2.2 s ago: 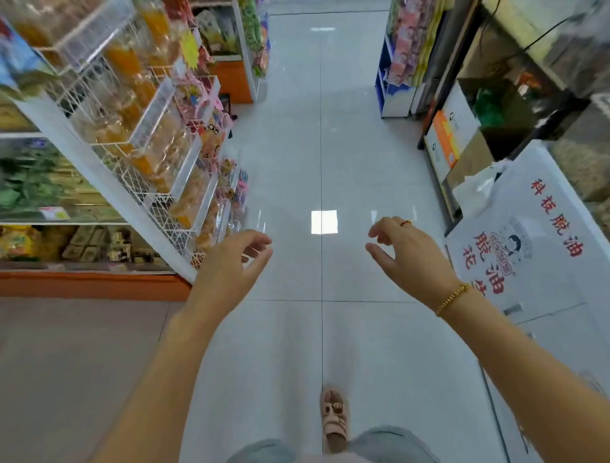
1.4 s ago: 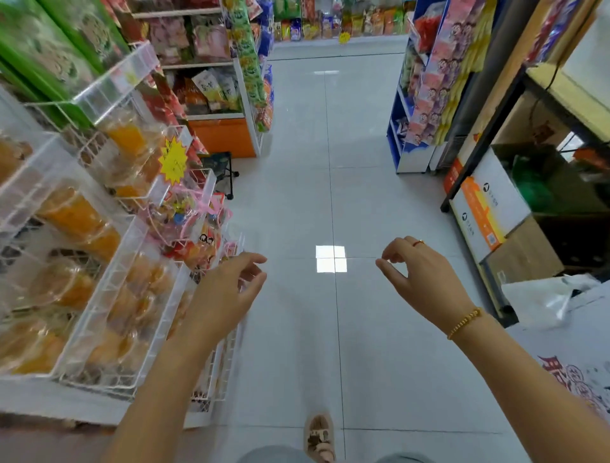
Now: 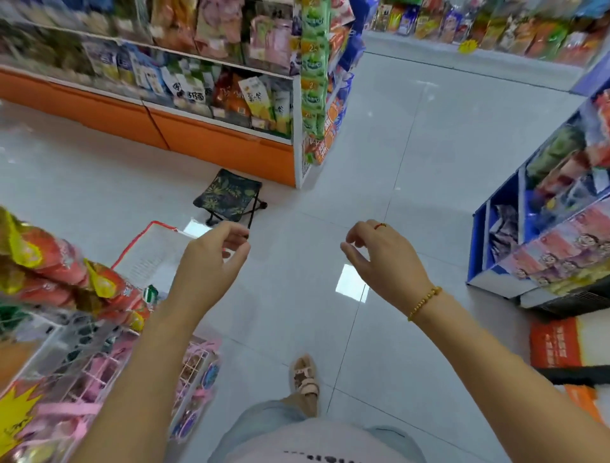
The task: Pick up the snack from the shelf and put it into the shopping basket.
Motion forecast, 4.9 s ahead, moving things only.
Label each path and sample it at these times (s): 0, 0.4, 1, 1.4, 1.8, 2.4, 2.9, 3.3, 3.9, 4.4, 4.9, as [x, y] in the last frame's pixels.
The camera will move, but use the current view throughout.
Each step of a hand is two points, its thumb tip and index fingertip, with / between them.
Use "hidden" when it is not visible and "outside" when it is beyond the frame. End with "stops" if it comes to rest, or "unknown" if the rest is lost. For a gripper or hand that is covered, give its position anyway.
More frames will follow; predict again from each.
large green cracker pack: hidden [55, 265] [55, 265] [55, 265] [55, 265] [55, 265] [55, 265] [55, 265] [57, 269] [64, 256] [97, 230]
left hand: [247, 245]/[250, 234] [211, 150]/[213, 142] [176, 94]/[173, 89] [133, 108]/[130, 101] [70, 137]/[66, 135] [39, 185]/[31, 180] [62, 220]/[60, 220] [89, 251]/[89, 250] [110, 271]/[105, 278] [114, 264]/[105, 273] [117, 226]/[110, 237]
right hand: [344, 242]/[348, 241] [282, 136]/[287, 138] [232, 60]/[235, 64] [169, 62]/[172, 64] [87, 76]/[89, 79] [6, 129]/[8, 131] [11, 201]/outside [38, 246]/[26, 258] [69, 268]/[31, 287] [65, 253]/[38, 268] [88, 229]/[88, 228]

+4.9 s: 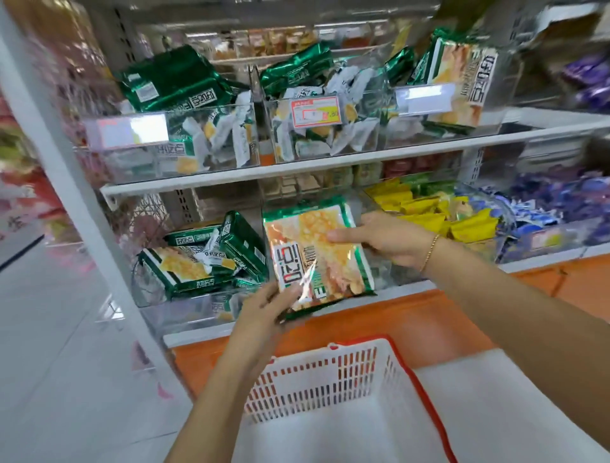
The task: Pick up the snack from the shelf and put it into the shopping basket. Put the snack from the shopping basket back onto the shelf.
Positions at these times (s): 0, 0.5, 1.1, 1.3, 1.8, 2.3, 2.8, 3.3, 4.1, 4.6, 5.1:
large green cracker pack: [317, 256] [231, 307] [239, 330] [249, 345] [255, 441] [277, 447] [289, 431] [262, 446] [240, 417] hidden hidden
large green cracker pack: [293, 228] [294, 234] [294, 216] [273, 278] [269, 379] [289, 422] [294, 414] [264, 441] stops
large green cracker pack: [184, 267] [184, 267] [184, 267] [184, 267] [184, 267] [184, 267] [184, 267] [184, 267] [184, 267] [181, 268] [138, 277]
large green cracker pack: [244, 245] [244, 245] [244, 245] [244, 245] [244, 245] [244, 245] [244, 245] [244, 245] [244, 245] [229, 231] [223, 216]
left hand: [301, 290]/[302, 278] [202, 316]/[216, 311] [205, 310]/[222, 322] [216, 314]/[237, 332] [227, 369]/[251, 385] [246, 408]/[269, 418] [211, 392]/[204, 390] [208, 437]/[204, 418] [166, 307]/[163, 319] [179, 265]/[166, 272] [135, 286]/[130, 288]
right hand: [324, 240]/[338, 248] [291, 219]/[309, 220] [302, 227]/[311, 205] [315, 280]/[302, 249] [321, 370]/[286, 346] [313, 397]/[309, 380] [306, 413]/[300, 423] [274, 446]/[275, 433] [250, 329]/[263, 338] [212, 249]/[238, 225] [226, 227]/[234, 212]

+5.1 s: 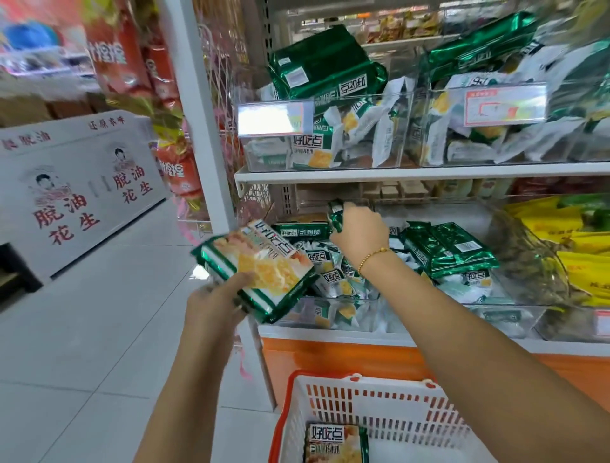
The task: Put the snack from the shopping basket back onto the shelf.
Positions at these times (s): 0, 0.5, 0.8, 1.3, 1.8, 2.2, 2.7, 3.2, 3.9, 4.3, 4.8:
large green cracker pack: [256, 270] [337, 402] [361, 447] outside outside outside outside [331, 454] hidden hidden hidden
large green cracker pack: [337, 216] [402, 311] [404, 383] [361, 418] [375, 446] [340, 453] [332, 447] stops
small white-green cracker packets: hidden hidden hidden [324, 270] [324, 270] [324, 270] [324, 270] [324, 270] [322, 274] [332, 259] outside
left hand: [253, 279]/[247, 280] [335, 423]/[329, 411] [370, 457]/[362, 444] outside [281, 459]/[269, 434] outside/[280, 460] outside/[273, 456] [283, 307]/[283, 317] [319, 263]/[311, 262] [306, 250]/[317, 253] [281, 462]/[261, 459]
right hand: [340, 229]/[349, 214] [424, 291]/[427, 278] [441, 386]/[427, 379] [394, 412]/[388, 392] [394, 443]/[392, 429] [346, 445]/[351, 424] [342, 427]/[344, 424] [336, 380]/[347, 398] [319, 289]/[340, 278] [343, 253]/[335, 250] outside

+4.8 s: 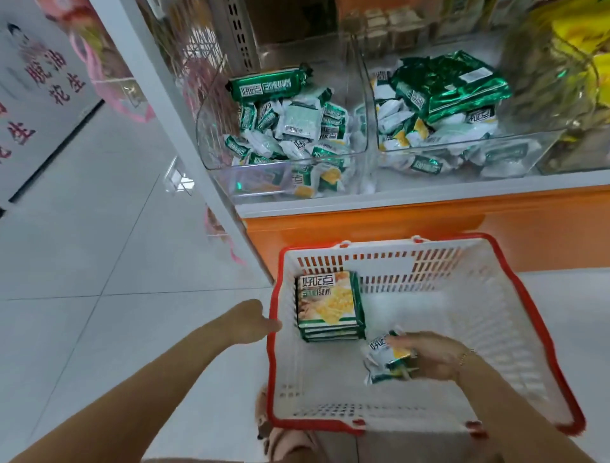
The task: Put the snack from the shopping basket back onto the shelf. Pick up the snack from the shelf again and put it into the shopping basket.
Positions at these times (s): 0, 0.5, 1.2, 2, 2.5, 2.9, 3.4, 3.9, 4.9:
small white-green cracker packets: [388, 357] [364, 376] [327, 335] [327, 335] [327, 335] [327, 335] [327, 335] [327, 335] hidden
small white-green cracker packets: [303, 122] [303, 122] [303, 122] [302, 117] [320, 104] [338, 96] [405, 150] [402, 366] hidden
small white-green cracker packets: hidden hidden hidden [264, 148] [264, 142] [269, 149] [282, 102] [347, 373] hidden
left hand: [280, 320]/[262, 321] [285, 329]/[277, 336] [276, 157]/[274, 121] [278, 147]/[274, 140] [275, 127]/[254, 123] [287, 145]/[267, 133] [289, 119]/[272, 96] [351, 377]/[347, 355] [273, 89]/[270, 106]
right hand: [381, 349]/[382, 353] [365, 362]/[376, 360] [283, 156]/[306, 134] [312, 155]/[308, 130] [304, 102]/[312, 73] [326, 85]/[338, 52] [414, 148]/[414, 109] [395, 361]/[393, 344] [389, 48]/[402, 57]

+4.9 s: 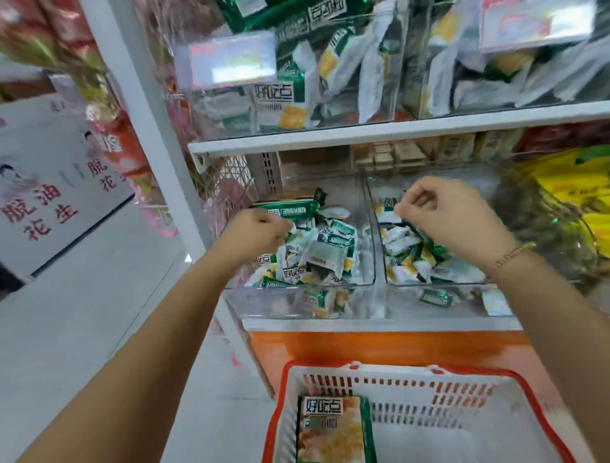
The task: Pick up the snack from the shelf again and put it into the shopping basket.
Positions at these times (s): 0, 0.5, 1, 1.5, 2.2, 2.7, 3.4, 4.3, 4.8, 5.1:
large green cracker pack: [289, 207] [296, 205] [292, 201] [384, 304] outside outside outside [405, 454] outside hidden
large green cracker pack: [447, 220] [444, 221] [441, 215] [423, 210] [474, 401] [465, 449] [443, 446] [404, 443] [408, 446] [408, 446]
small white-green cracker packets: hidden hidden hidden hidden hidden hidden hidden [459, 261] [459, 261] [471, 242]
left hand: [290, 224]/[286, 237] [292, 193]/[284, 211] [287, 201]/[278, 209] [369, 320]/[363, 308] outside outside outside outside [426, 320]/[418, 346] [425, 257]/[423, 234]
right hand: [393, 204]/[404, 211] [432, 213]/[470, 203] [439, 212]/[454, 217] [435, 230]/[451, 184] outside/[550, 401] outside [453, 461]/outside outside/[419, 436] [462, 344]/[488, 368] [462, 262]/[464, 219]

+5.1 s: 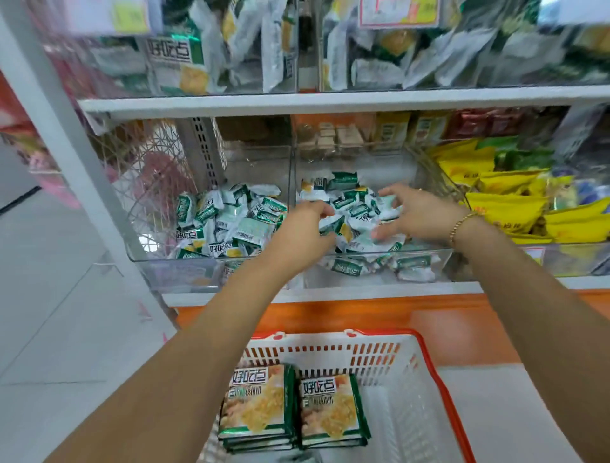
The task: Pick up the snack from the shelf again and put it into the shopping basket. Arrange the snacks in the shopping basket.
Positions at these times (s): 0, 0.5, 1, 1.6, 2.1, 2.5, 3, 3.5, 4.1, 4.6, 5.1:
small white-green cracker packets: [334, 226] [344, 229] [352, 224] [283, 430] outside [261, 454] hidden hidden hidden hidden hidden
small white-green cracker packets: [381, 218] [368, 227] [386, 221] [353, 413] outside [312, 452] hidden hidden hidden hidden hidden
small white-green cracker packets: hidden hidden hidden [254, 232] [254, 232] [254, 232] [254, 232] [268, 234] [272, 221] [277, 228] [263, 208]
small white-green cracker packets: hidden hidden hidden hidden hidden [317, 236] [317, 236] [321, 241] [321, 221] [317, 227] [315, 223]
left hand: [334, 229]/[335, 209] [358, 239]/[336, 242] [363, 234]/[336, 219] [289, 452]/[271, 401] outside [312, 330]/[308, 348] [253, 225]/[232, 231] [274, 232]/[254, 232] [275, 231]/[257, 220] [277, 237]/[276, 210] [266, 221]/[273, 199]
right hand: [366, 234]/[374, 196] [368, 247]/[359, 205] [385, 239]/[374, 205] [352, 431]/[337, 386] outside/[322, 462] [327, 343]/[354, 355] [308, 242]/[333, 240] [302, 242]/[322, 243] [321, 234]/[321, 215] [322, 249]/[308, 197] [322, 246]/[307, 204]

